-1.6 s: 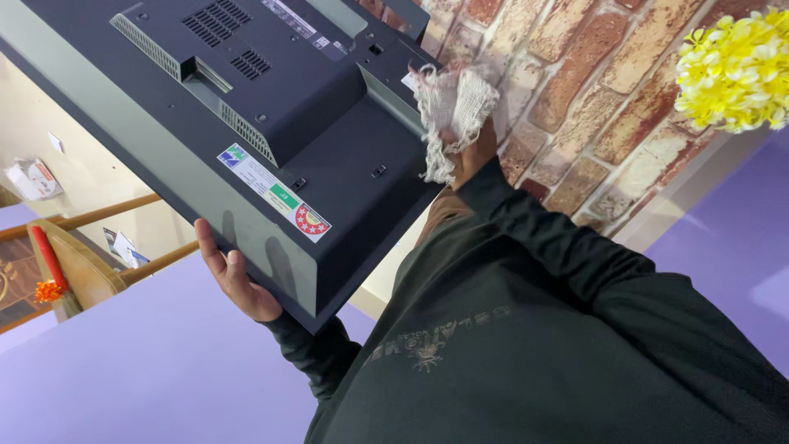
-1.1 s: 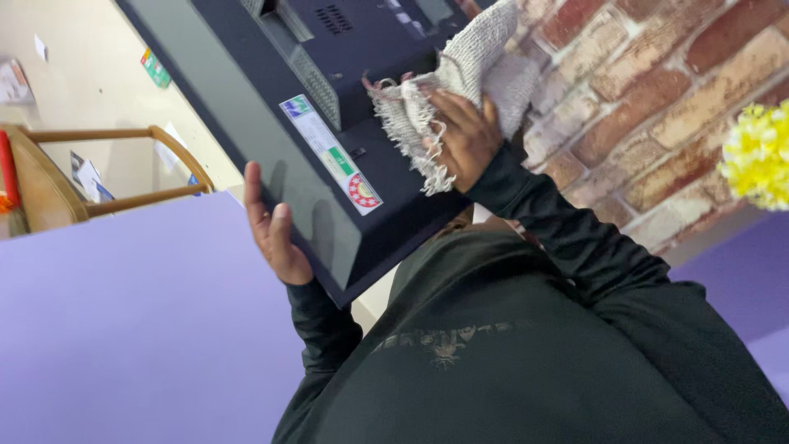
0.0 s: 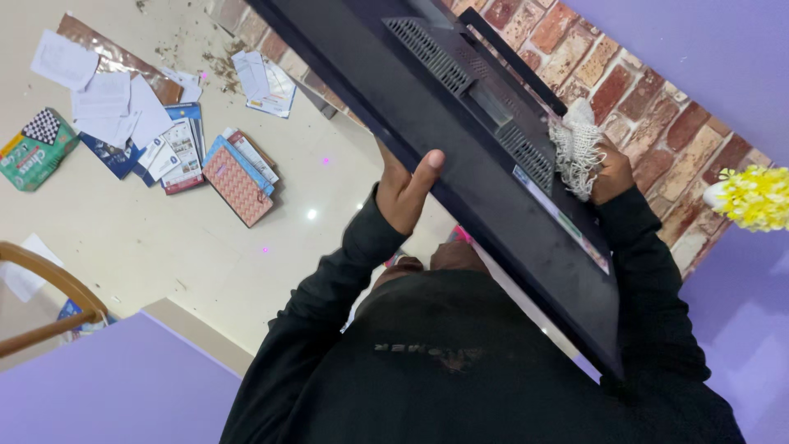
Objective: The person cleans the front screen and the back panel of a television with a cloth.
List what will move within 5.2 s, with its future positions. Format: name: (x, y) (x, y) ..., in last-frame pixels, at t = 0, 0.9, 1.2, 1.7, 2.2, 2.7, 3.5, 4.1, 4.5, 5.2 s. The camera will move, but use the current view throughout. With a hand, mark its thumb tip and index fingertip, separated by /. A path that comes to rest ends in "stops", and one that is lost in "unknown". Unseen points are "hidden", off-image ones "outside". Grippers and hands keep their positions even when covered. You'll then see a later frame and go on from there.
black flat-screen television: (475, 142) (433, 151) (426, 174) (442, 157) (438, 167) (435, 166) (443, 172) (430, 166) stops
white frayed cloth: (576, 148) (548, 129) (524, 148) (465, 186) (498, 217) (498, 219) (522, 227) (496, 146) (437, 147) (457, 127)
left hand: (425, 153)/(390, 96) (391, 198)/(379, 159) (337, 185)/(370, 187) (359, 250)/(388, 240) (351, 261)/(382, 247) (353, 261)/(384, 247) (357, 269)/(390, 246) (352, 264)/(386, 251) (349, 265)/(376, 260) (354, 265)/(383, 257)
right hand: (576, 157)/(570, 144) (540, 139)/(533, 125) (519, 155)/(517, 147) (439, 225)/(423, 199) (462, 244)/(458, 225) (462, 248)/(464, 222) (496, 246)/(531, 223) (458, 165)/(479, 133) (398, 183)/(405, 146) (419, 151)/(440, 137)

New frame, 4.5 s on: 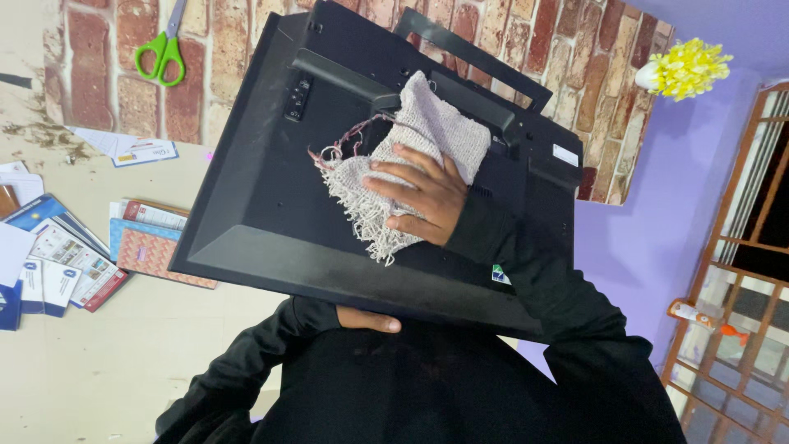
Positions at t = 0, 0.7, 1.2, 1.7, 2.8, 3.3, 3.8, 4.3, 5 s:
black flat-screen television: (388, 179) (397, 185) (397, 189) (401, 188) (404, 179) (392, 199) (394, 193) (396, 194) (401, 187)
white frayed cloth: (404, 166) (404, 127) (369, 163) (338, 103) (288, 213) (386, 130) (380, 129) (382, 131) (302, 183)
left hand: (394, 329)/(403, 299) (402, 328)/(410, 293) (404, 331)/(407, 308) (407, 327)/(411, 297) (420, 322)/(418, 285) (410, 334)/(416, 303) (403, 329)/(405, 303) (364, 312)/(382, 285) (382, 312)/(385, 283)
right hand: (389, 225)/(369, 181) (382, 175)/(387, 144) (359, 224)/(336, 192) (308, 142)/(285, 101) (287, 296)/(238, 253) (397, 144)/(391, 125) (377, 153)/(324, 117) (368, 150)/(325, 110) (305, 226)/(271, 204)

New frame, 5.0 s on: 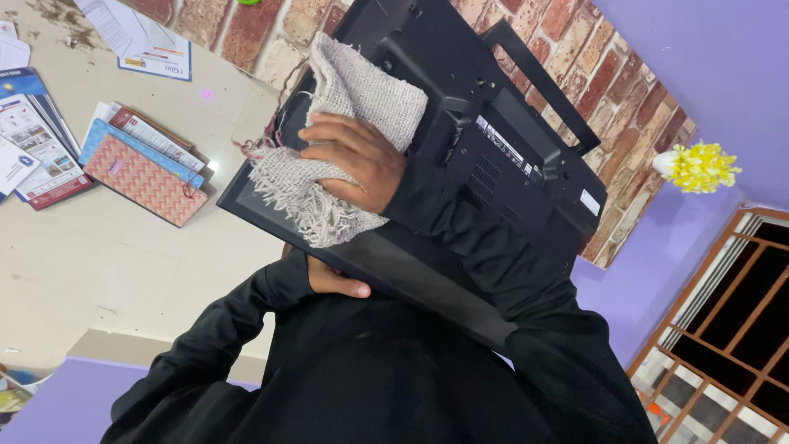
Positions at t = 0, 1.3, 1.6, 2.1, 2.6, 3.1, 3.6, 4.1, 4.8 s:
black flat-screen television: (419, 179) (392, 198) (392, 204) (430, 183) (433, 195) (432, 206) (436, 202) (428, 199) (417, 193)
white frayed cloth: (339, 142) hidden (310, 76) (306, 185) (381, 119) (353, 56) (448, 106) (462, 102) (512, 148)
left hand: (364, 293)/(371, 266) (355, 297)/(359, 268) (352, 312)/(358, 290) (357, 286)/(347, 288) (357, 282)/(355, 288) (353, 284)/(347, 293) (353, 280)/(348, 286) (345, 273)/(336, 283) (342, 270)/(334, 277)

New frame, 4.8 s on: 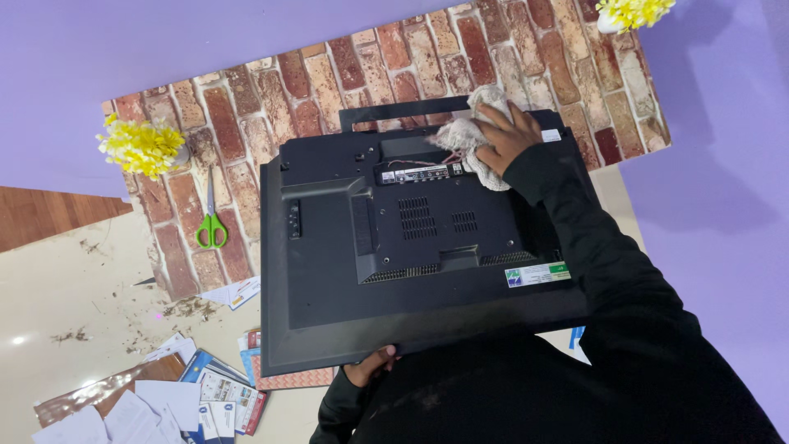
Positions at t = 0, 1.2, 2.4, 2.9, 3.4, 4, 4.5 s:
black flat-screen television: (422, 241) (425, 238) (422, 235) (424, 235) (408, 230) (417, 217) (412, 197)
white frayed cloth: (483, 136) (504, 159) (544, 157) (509, 137) (436, 125) (448, 117) (551, 56)
left hand: (391, 345)/(394, 355) (381, 342)/(388, 351) (377, 340)/(383, 350) (378, 342)/(386, 358) (352, 343)/(367, 338) (348, 335)/(363, 321) (343, 326)/(365, 328)
right hand: (483, 149)/(477, 123) (500, 180)/(501, 163) (547, 161)/(559, 132) (504, 156)/(491, 121) (436, 135)/(414, 119) (447, 144)/(443, 123) (558, 46)/(554, 36)

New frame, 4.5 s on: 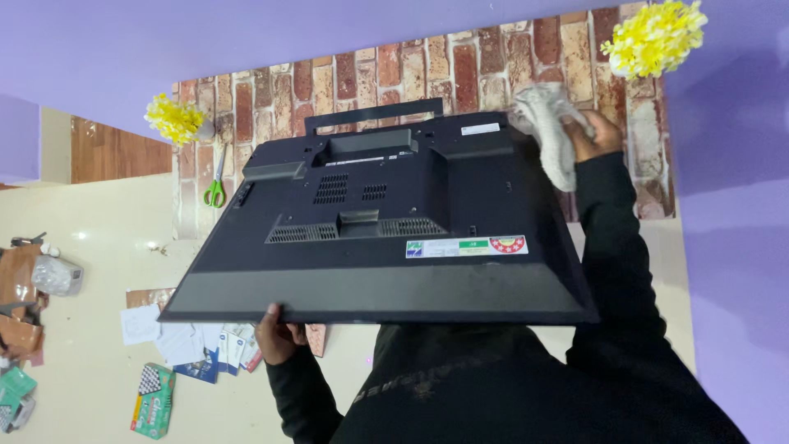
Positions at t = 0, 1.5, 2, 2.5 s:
black flat-screen television: (376, 220) (284, 44) (263, 45) (264, 32)
white frayed cloth: (546, 130) (561, 203) (424, 109) (424, 109)
left hand: (265, 306)/(286, 316) outside outside outside/(13, 2)
right hand: (567, 123)/(569, 113) (602, 167)/(599, 160) (472, 39)/outside (464, 7)/outside

